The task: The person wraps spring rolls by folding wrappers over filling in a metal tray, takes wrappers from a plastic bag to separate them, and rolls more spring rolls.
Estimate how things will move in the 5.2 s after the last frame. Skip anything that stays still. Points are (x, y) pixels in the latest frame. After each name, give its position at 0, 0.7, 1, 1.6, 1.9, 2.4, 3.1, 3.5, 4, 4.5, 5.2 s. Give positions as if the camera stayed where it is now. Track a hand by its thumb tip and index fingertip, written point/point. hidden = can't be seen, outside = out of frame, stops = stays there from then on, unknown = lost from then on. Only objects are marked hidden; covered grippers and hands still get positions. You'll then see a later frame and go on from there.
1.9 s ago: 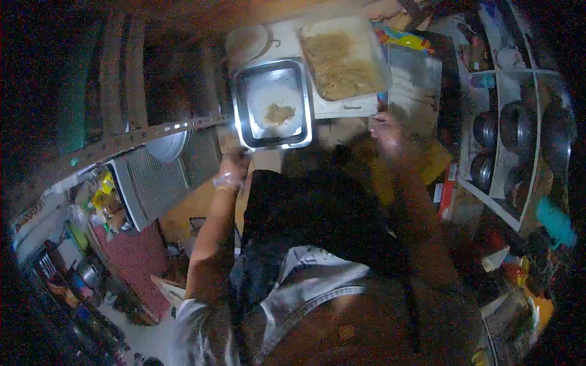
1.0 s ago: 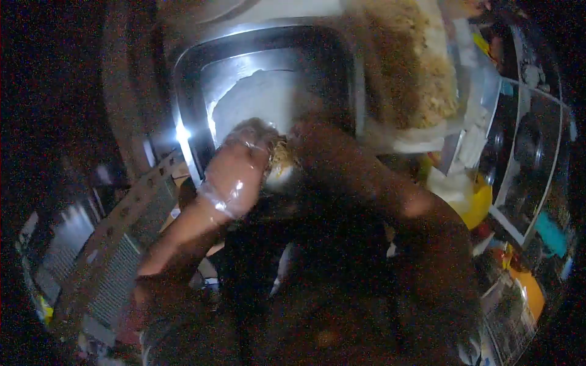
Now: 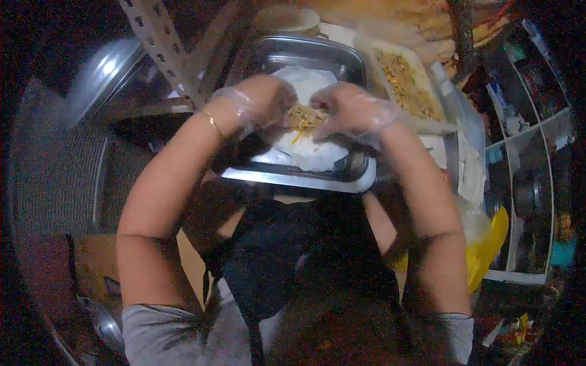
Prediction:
white spring roll wrapper: (305, 124) (305, 124) (305, 124) (305, 124) (305, 124) (305, 124) (305, 124) (288, 118) (290, 115) (287, 112) (290, 106)
portion of shredded vegetable filling: (305, 118) (308, 121) (295, 117) (306, 123) (310, 119) (306, 117) (276, 124) stops
left hand: (280, 122)/(285, 108) (283, 112)/(283, 106) (304, 117)/(299, 119) (326, 153)/(329, 144) (311, 139)/(315, 133) (307, 128)/(296, 125) (202, 140)/(205, 129) (231, 129)/(228, 118) (229, 137)/(233, 125) (233, 135)/(235, 125) (257, 150)/(260, 140)
right hand: (320, 135)/(318, 108) (319, 110)/(319, 101) (330, 138)/(331, 119) (319, 127)/(321, 107) (334, 127)/(337, 107) (334, 134)/(337, 114) (303, 131)/(302, 118) (275, 171)/(285, 155) (285, 160)/(286, 149) (296, 137)/(297, 127) (322, 93)/(326, 92)

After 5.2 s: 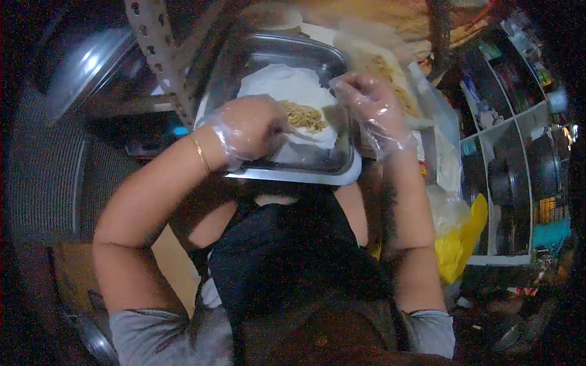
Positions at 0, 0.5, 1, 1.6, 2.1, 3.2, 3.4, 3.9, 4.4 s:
white spring roll wrapper: (288, 101) (297, 97) (288, 97) (293, 89) (292, 91) (294, 93) (293, 95) (297, 88) (291, 93)
left hand: (273, 138)/(275, 129) (283, 106)/(275, 88) (265, 81)/(264, 76) (292, 117)/(291, 110) (288, 119)/(287, 116) (277, 106)/(276, 102) (279, 112)/(278, 102) (280, 104)/(278, 98) (277, 116)/(273, 105)
right hand: (338, 88)/(338, 87) (309, 101)/(320, 97) (302, 95)/(312, 96) (307, 96)/(301, 93) (312, 90)/(307, 85) (302, 110)/(303, 99) (302, 110)/(303, 100) (299, 113)/(299, 97) (297, 119)/(298, 102)

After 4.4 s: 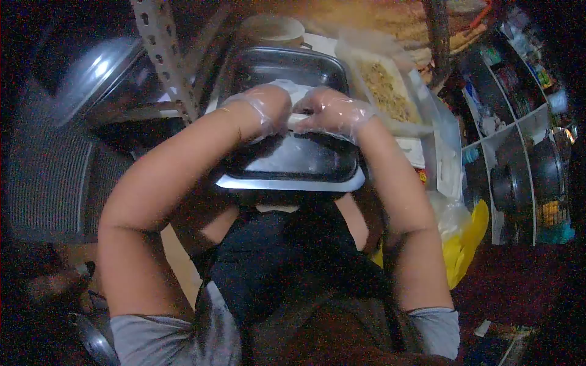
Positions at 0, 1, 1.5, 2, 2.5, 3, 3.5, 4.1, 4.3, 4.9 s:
white spring roll wrapper: (293, 105) (303, 116) (308, 112) (309, 108) (309, 113) (308, 107) (306, 107) (306, 106) (305, 105) (290, 106)
left hand: (280, 127)/(275, 116) (281, 113)/(278, 112) (287, 119)/(286, 113) (284, 125)/(288, 111) (294, 107)/(297, 103) (299, 112)/(301, 110) (288, 116)/(291, 109) (289, 122)/(295, 109) (288, 119)/(294, 109) (286, 138)/(292, 132)
right hand: (299, 131)/(299, 113) (298, 100)/(295, 96) (330, 130)/(334, 110) (333, 120)/(329, 108) (308, 115)/(308, 106) (337, 109)/(340, 107) (319, 99)/(323, 98) (330, 110)/(328, 90) (328, 109)/(330, 87) (320, 94)/(332, 67)

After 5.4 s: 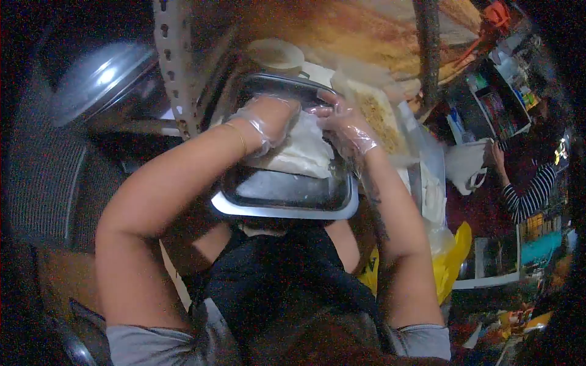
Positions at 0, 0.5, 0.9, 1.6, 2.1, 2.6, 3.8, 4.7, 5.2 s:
white spring roll wrapper: (295, 148) (307, 152) (298, 144) (298, 144) (302, 153) (293, 146) (296, 160) (286, 163) (283, 168)
left hand: (284, 119)/(289, 113) (294, 131)/(304, 124) (270, 162)/(275, 157) (278, 157)/(283, 153) (288, 136)/(292, 126) (274, 168)/(277, 160) (277, 133)/(281, 122) (283, 107)/(284, 103) (290, 108)/(285, 104)
right hand: (319, 123)/(322, 97) (321, 125)/(322, 99) (321, 121)/(331, 95) (317, 142)/(321, 107) (331, 139)/(330, 121) (331, 135)/(324, 126) (339, 134)/(332, 122) (318, 113)/(314, 98) (302, 142)/(305, 118)

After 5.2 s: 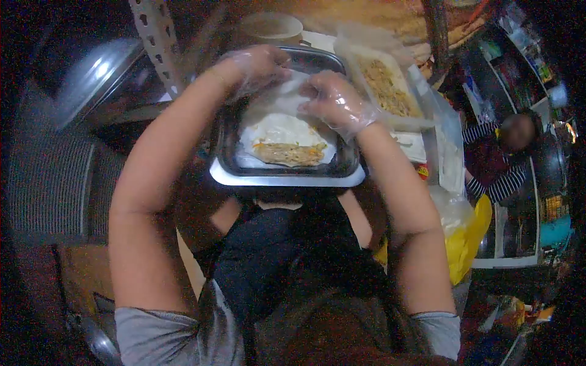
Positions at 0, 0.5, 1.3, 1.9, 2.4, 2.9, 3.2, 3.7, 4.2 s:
white spring roll wrapper: (286, 135) (286, 135) (286, 135) (286, 135) (286, 135) (269, 140) (277, 139) (282, 140) (277, 144)
white spring roll wrapper: (286, 96) (282, 97) (279, 108) (286, 104) (292, 99) (290, 95) (292, 92) (290, 96) (286, 100)
portion of shredded vegetable filling: (288, 153) (288, 153) (288, 153) (271, 148) (273, 149) (273, 149) (273, 149) (273, 149) (279, 148)
left hand: (288, 76)/(283, 73) (286, 72)/(282, 66) (284, 81)/(281, 78) (279, 79)/(279, 74) (263, 119)/(275, 103) (266, 107)/(267, 100) (280, 102)/(273, 98) (280, 125)/(271, 117) (272, 131)/(268, 125)
right hand: (304, 109)/(305, 84) (309, 124)/(307, 113) (278, 128)/(284, 116) (282, 166)/(275, 119) (288, 141)/(285, 115) (281, 121)/(285, 96) (283, 118)/(289, 82) (290, 113)/(289, 86) (296, 150)/(287, 127)

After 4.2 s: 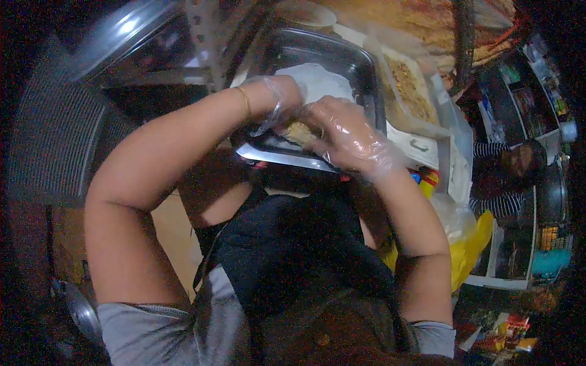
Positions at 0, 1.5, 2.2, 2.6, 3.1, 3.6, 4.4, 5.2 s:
white spring roll wrapper: (291, 133) (301, 142) stops
white spring roll wrapper: (316, 87) (316, 87) (316, 87) (316, 87) (316, 87) (316, 87) (307, 98) (304, 102)
portion of shredded vegetable filling: (302, 134) (306, 144) (315, 151) (303, 144) (290, 128) (310, 148) stops
left hand: (289, 118)/(285, 111) (275, 142)/(276, 138) (290, 166)/(297, 162) (248, 141)/(259, 131) (221, 104)/(226, 93) (232, 109)/(241, 101) (266, 126)/(274, 120) (274, 160)/(281, 149)
right hand: (315, 141)/(309, 114) (324, 145)/(312, 134) (323, 157)/(311, 144) (317, 154)/(312, 139) (281, 130)/(285, 117) (285, 114)/(289, 106) (343, 139)/(342, 130) (369, 150)/(368, 141)

